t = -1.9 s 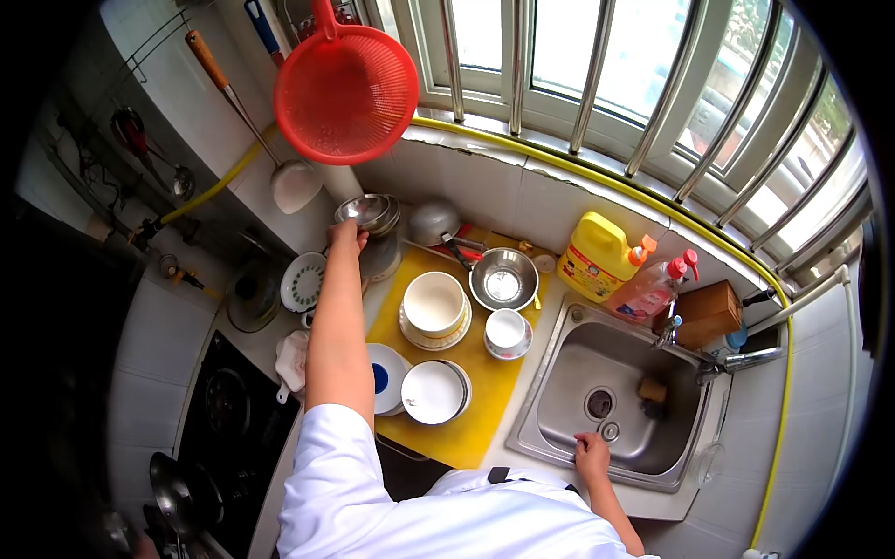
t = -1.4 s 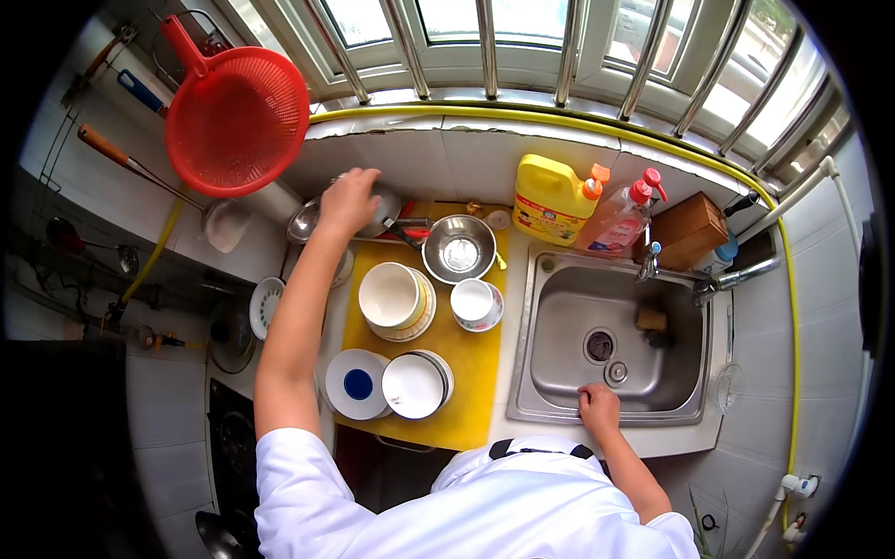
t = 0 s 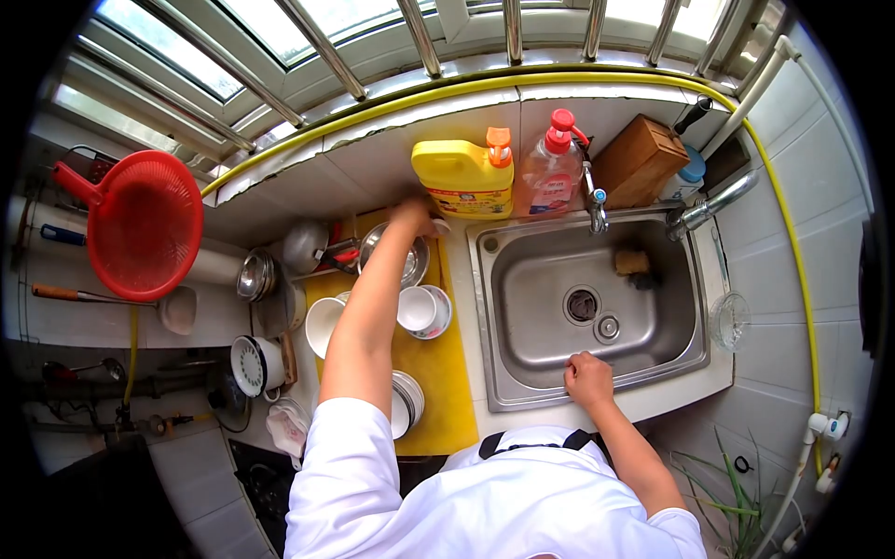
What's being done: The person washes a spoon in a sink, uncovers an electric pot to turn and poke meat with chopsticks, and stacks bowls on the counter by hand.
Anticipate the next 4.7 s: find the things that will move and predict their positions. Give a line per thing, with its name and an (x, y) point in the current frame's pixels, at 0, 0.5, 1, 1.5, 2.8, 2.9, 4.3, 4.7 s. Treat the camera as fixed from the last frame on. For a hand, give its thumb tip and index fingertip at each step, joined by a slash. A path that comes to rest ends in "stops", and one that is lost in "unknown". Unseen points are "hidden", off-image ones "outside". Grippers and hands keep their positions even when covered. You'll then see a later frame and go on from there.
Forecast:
white plastic spoon: (441, 228) (451, 228) (531, 231) (551, 277) (563, 289) (557, 297) (566, 282) (563, 260)
gold metal spoon: hidden hidden hidden (582, 305) (563, 290) (556, 274) stops
grey-purple dishcloth: (582, 303) (582, 303) (582, 303) (582, 303) (583, 304) (577, 306) (577, 265) (588, 265)
left hand: (430, 235)/(429, 216) (453, 239)/(454, 225) (522, 235)/(531, 226) (558, 279)/(553, 276) (555, 294)/(551, 286) (569, 315)/(561, 310) (563, 287)/(559, 291) (555, 272)/(551, 274)
right hand: (572, 368)/(573, 367) (572, 368)/(572, 366) (566, 368)/(564, 368) (599, 221)/(622, 193) (602, 313)/(599, 304) (589, 311)/(584, 300) (574, 268)/(577, 255) (587, 259)/(593, 248)

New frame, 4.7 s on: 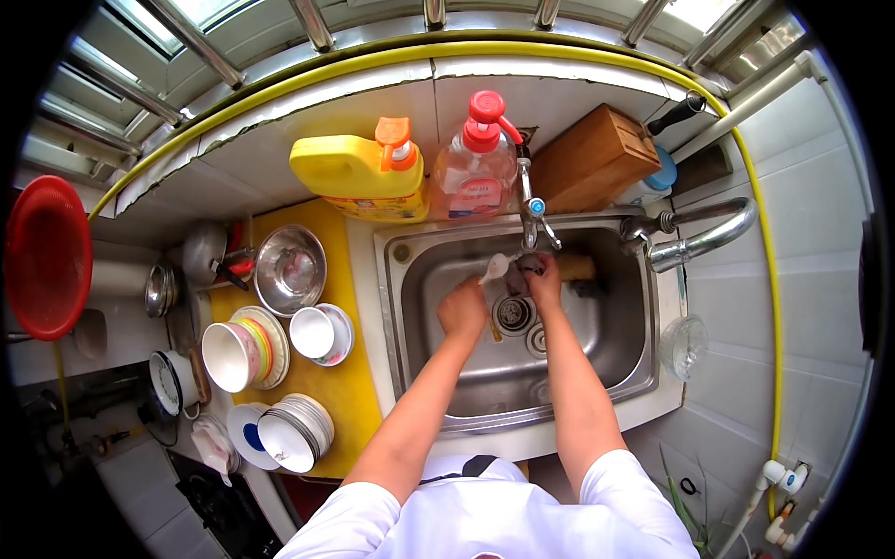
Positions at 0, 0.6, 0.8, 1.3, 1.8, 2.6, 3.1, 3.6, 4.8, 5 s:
white plastic spoon: (491, 273) (497, 280) (493, 272) (500, 289) (501, 281) (502, 271) (507, 279) (512, 287) (507, 310) (503, 306)
grey-purple dishcloth: (523, 271) (516, 270) (518, 269) (513, 273) (513, 276) (505, 296) (506, 279) (517, 288) (503, 299) (515, 315)
left hand: (481, 286)/(476, 288) (489, 295)/(486, 294) (483, 286)/(481, 287) (492, 299)/(491, 299) (492, 295)/(498, 302) (489, 291)/(495, 301) (503, 301)/(499, 305) (502, 305)/(497, 308) (493, 275)/(499, 273) (505, 271)/(511, 259)
right hand: (522, 267)/(530, 255) (514, 273)/(523, 259) (518, 269)/(522, 253) (513, 281)/(514, 263) (511, 268)/(517, 257) (504, 297)/(506, 281) (505, 279)/(507, 271) (526, 263)/(518, 260) (499, 281)/(495, 283) (500, 285)/(495, 284)

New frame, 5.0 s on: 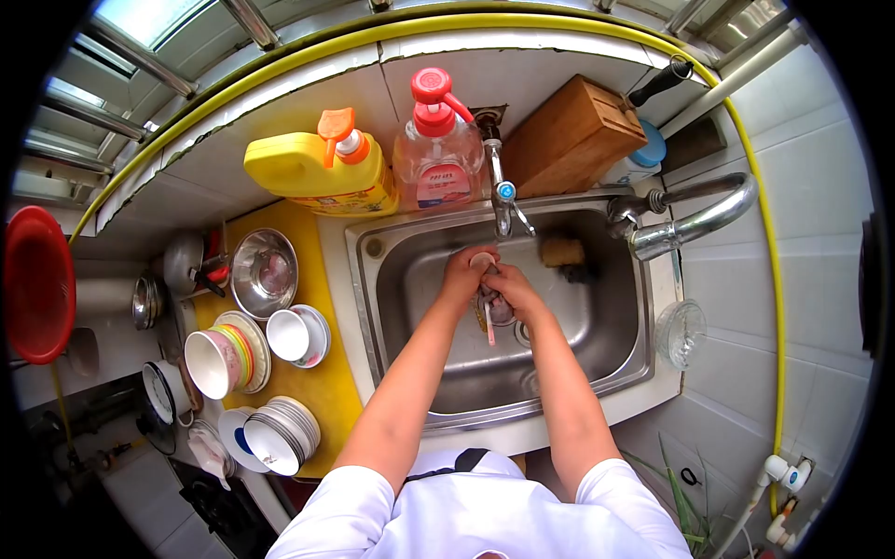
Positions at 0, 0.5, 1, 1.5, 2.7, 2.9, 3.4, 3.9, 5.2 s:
white plastic spoon: (485, 296) (482, 277) (483, 275) (481, 295) (494, 282) (494, 285) (496, 282) (482, 304) (510, 310)
grey-purple dishcloth: (498, 306) (522, 326) (519, 331) (497, 317) (505, 301) (503, 304) (505, 303) (547, 306) hidden
steel wool scrubber: (576, 274) (576, 274) (576, 274) (576, 274) (576, 274) (576, 274) (576, 274) (577, 271) (530, 289)
left hand: (486, 260)/(491, 247) (476, 256)/(478, 247) (474, 253)/(473, 241) (486, 247)/(496, 252) (486, 275)/(487, 266) (487, 277)/(488, 268) (500, 285)/(501, 280) (492, 291)/(492, 284) (516, 320)/(517, 307)
right hand: (481, 275)/(476, 274) (491, 301)/(495, 306) (487, 297)/(484, 305) (477, 284)/(475, 291) (501, 301)/(501, 289) (501, 303)/(502, 292) (503, 302)/(506, 296) (564, 278)/(572, 269) (527, 291)/(527, 284)

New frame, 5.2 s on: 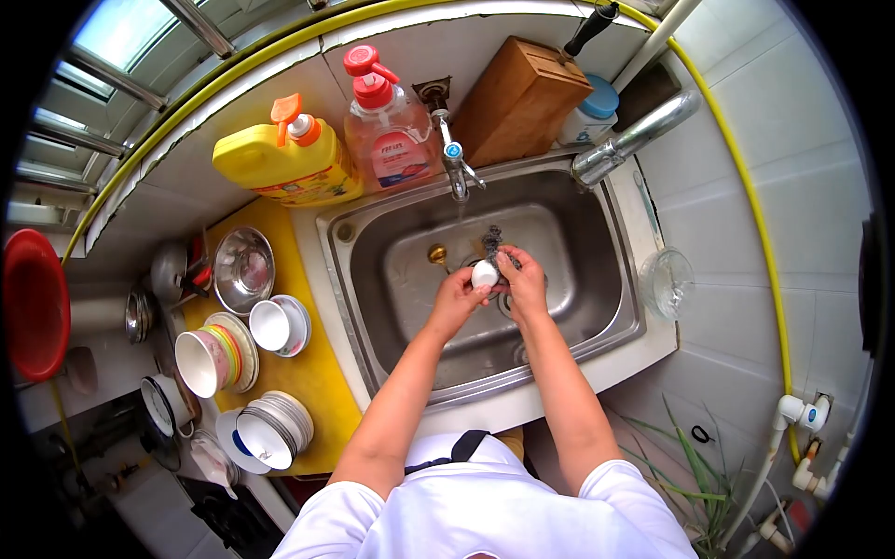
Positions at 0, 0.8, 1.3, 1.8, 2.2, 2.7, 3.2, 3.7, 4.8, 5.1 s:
white plastic spoon: (484, 277) (485, 274) (494, 275) (462, 315) (454, 306) stops
gold metal spoon: (442, 261) (442, 261) (442, 261) (442, 261) (442, 261) (439, 230) (445, 229) (442, 239) (437, 232) (444, 236)
grey-purple dishcloth: hidden hidden hidden (512, 266) (508, 267) (501, 242) (485, 231) (472, 232) stops
steel wool scrubber: (496, 249) (496, 249) (502, 242) (525, 254) (531, 256) (538, 259) (545, 261) stops
left hand: (490, 285)/(490, 273) (495, 284)/(496, 276) (503, 286)/(504, 277) (459, 318)/(457, 313) (460, 284)/(439, 278) (450, 253)/(431, 246) (444, 256)/(441, 253) (454, 252)/(456, 253) (452, 259)/(447, 257) (458, 261)/(454, 257)
right hand: (498, 255)/(498, 249) (496, 259)/(499, 250) (499, 254)/(504, 246) (520, 279)/(525, 253) (516, 277)/(518, 259) (503, 256)/(506, 233) (480, 231)/(485, 225) (461, 241)/(467, 222) (460, 231)/(459, 225) (456, 222)/(456, 222)

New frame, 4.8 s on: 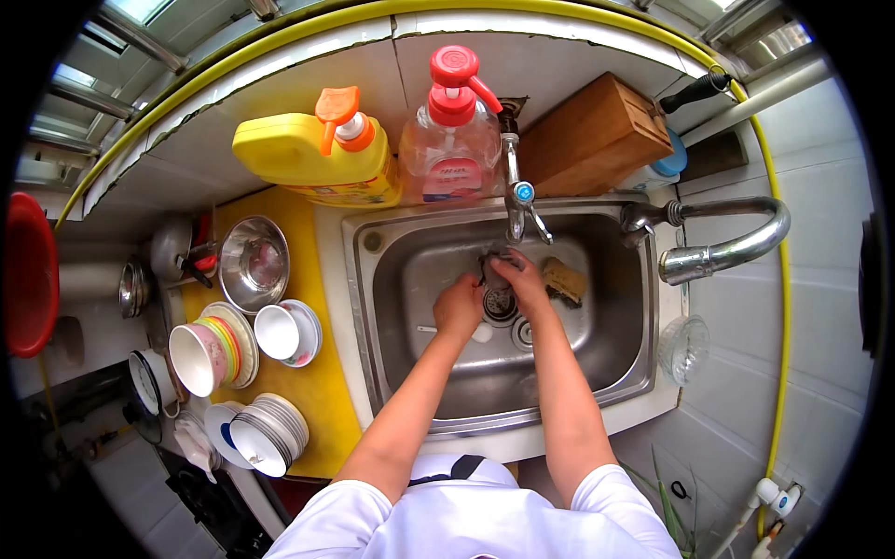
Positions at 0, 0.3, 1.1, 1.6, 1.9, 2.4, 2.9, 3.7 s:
white plastic spoon: (475, 333) (475, 333) (475, 333) (475, 333) (475, 333) (475, 333) (489, 301) (460, 310)
gold metal spoon: (482, 273) (492, 282) (479, 269) (491, 258) (483, 257) (489, 249) (517, 256) (531, 422)
grey-purple dishcloth: (498, 264) (499, 259) (533, 273) (556, 301) stops
left hand: (481, 287)/(476, 283) (487, 291)/(484, 286) (480, 261)/(484, 255) (494, 251)/(499, 247) (478, 239)/(481, 240) (469, 271)/(461, 270) (489, 305)/(484, 293) (463, 307)/(468, 290)
right hand: (496, 259)/(495, 251) (491, 248)/(491, 246) (528, 278)/(537, 261) (503, 278)/(501, 264) (510, 298)/(497, 273) (480, 249)/(481, 245) (498, 255)/(498, 249) (503, 289)/(533, 251)

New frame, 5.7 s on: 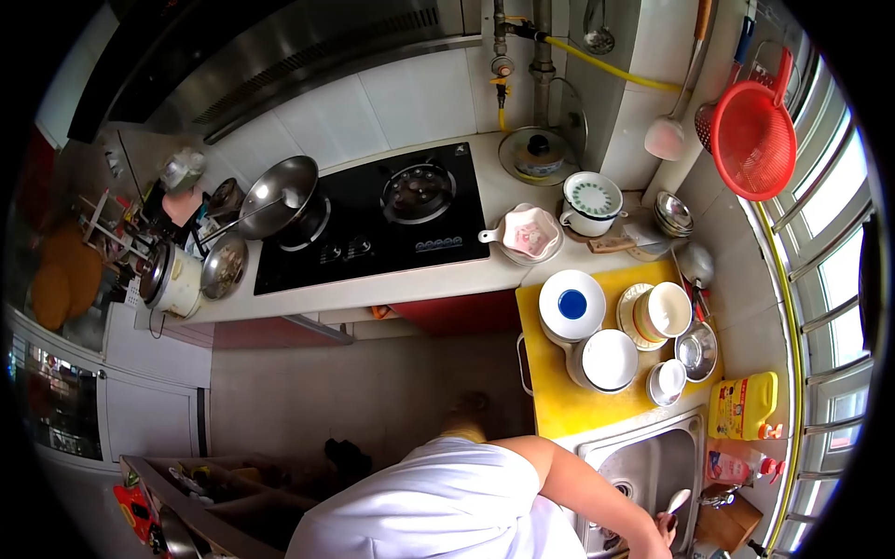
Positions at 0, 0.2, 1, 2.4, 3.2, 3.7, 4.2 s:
white plastic spoon: (675, 503) (668, 506) (639, 516) (271, 353) (152, 358) (121, 356) (106, 356)
gold metal spoon: (668, 527) (659, 528) (623, 531) hidden (188, 347) (147, 348) hidden
left hand: (654, 558)/(657, 549) (611, 552)/(623, 544) (549, 489)/(557, 488) (302, 338)/(313, 336) (154, 353)/(161, 354) (123, 353)/(129, 355) (104, 356)/(108, 355)
right hand: (660, 488)/(653, 493) (656, 496)/(648, 502) (651, 521)/(646, 526) (323, 352)/(325, 358) (188, 355)/(191, 356) (147, 353)/(149, 356) (123, 348)/(126, 351)

